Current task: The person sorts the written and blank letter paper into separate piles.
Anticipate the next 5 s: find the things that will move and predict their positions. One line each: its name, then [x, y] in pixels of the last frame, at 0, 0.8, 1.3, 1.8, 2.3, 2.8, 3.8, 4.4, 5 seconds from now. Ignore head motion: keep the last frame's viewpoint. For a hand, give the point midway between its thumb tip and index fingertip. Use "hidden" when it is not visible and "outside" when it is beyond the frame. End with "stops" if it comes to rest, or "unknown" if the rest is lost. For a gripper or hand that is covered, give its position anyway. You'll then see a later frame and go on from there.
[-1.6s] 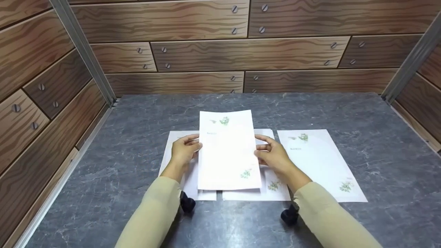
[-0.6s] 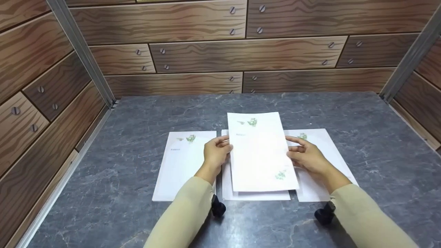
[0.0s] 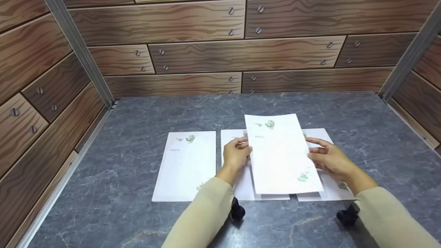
written letter paper with green floral print: [281, 154] [304, 159] [313, 161] stops
left hand: [256, 146] [276, 154] [288, 158] [293, 163] [292, 162] [294, 160] [291, 146] [265, 138] [238, 135]
right hand: [309, 149] [329, 154] [340, 157] [343, 158] [345, 158] [351, 158] [352, 142] [329, 136] [310, 134]

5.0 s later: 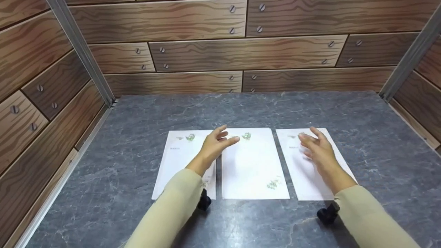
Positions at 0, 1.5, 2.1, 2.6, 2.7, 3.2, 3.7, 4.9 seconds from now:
left hand: [238, 134] [183, 145] [177, 152] [174, 162] [174, 163] [174, 168] stops
right hand: [310, 133] [252, 141] [232, 147] [220, 159] [219, 160] [218, 167] stops

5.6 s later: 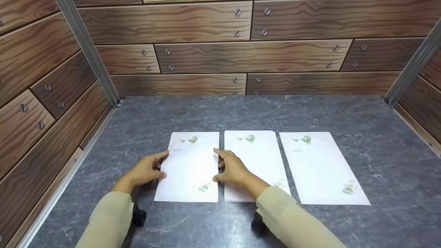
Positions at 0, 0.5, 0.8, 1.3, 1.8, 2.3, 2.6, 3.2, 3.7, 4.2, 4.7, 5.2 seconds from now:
written letter paper with green floral print: [191, 165] [192, 166] [192, 166] [193, 164] [198, 157] [212, 154] [221, 154] [242, 154] [262, 153] [281, 157] [300, 161] [314, 165]
left hand: [176, 165] [175, 160] [176, 160] [177, 156] [181, 152] [194, 149] [203, 149] [222, 149] [241, 148] [258, 152] [276, 154] [288, 156]
right hand: [220, 165] [225, 160] [226, 157] [227, 153] [231, 149] [245, 146] [255, 145] [273, 145] [292, 146] [309, 149] [328, 152] [341, 155]

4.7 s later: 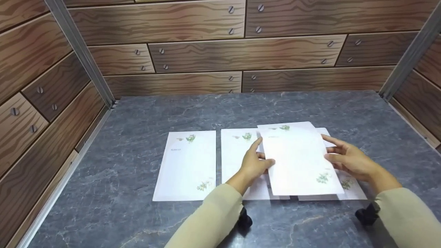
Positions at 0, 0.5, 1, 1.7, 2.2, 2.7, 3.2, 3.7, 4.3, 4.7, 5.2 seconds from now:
written letter paper with green floral print: [297, 158] [311, 162] [318, 163] stops
left hand: [272, 152] [285, 153] [292, 155] [293, 160] [294, 160] [295, 159] [296, 156] [289, 146] [260, 136] [238, 132] [214, 133]
right hand: [324, 148] [337, 150] [343, 153] [344, 157] [347, 155] [349, 154] [354, 149] [349, 137] [320, 131] [303, 129] [281, 131]

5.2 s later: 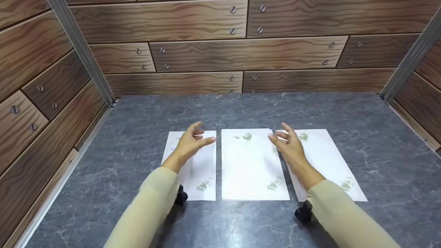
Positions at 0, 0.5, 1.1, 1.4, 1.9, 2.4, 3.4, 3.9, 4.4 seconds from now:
left hand: [215, 133] [195, 135] [180, 145] [176, 152] [175, 159] [176, 165] stops
right hand: [281, 132] [260, 136] [241, 140] [230, 147] [220, 160] [217, 166] [216, 170] [216, 170] [218, 167]

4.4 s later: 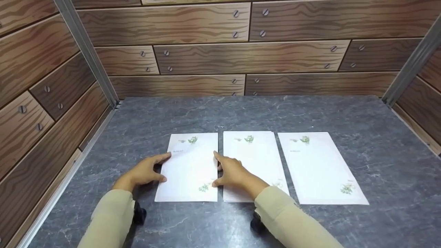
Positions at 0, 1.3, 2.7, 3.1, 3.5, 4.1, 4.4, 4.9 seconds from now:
written letter paper with green floral print: [190, 166] [190, 168] [217, 160] [228, 161] [243, 159] [266, 161] [278, 163] [295, 167]
left hand: [177, 168] [173, 157] [197, 150] [207, 149] [222, 147] [243, 148] [254, 150] [268, 154]
right hand: [220, 169] [223, 158] [249, 152] [259, 152] [274, 151] [297, 153] [308, 155] [323, 159]

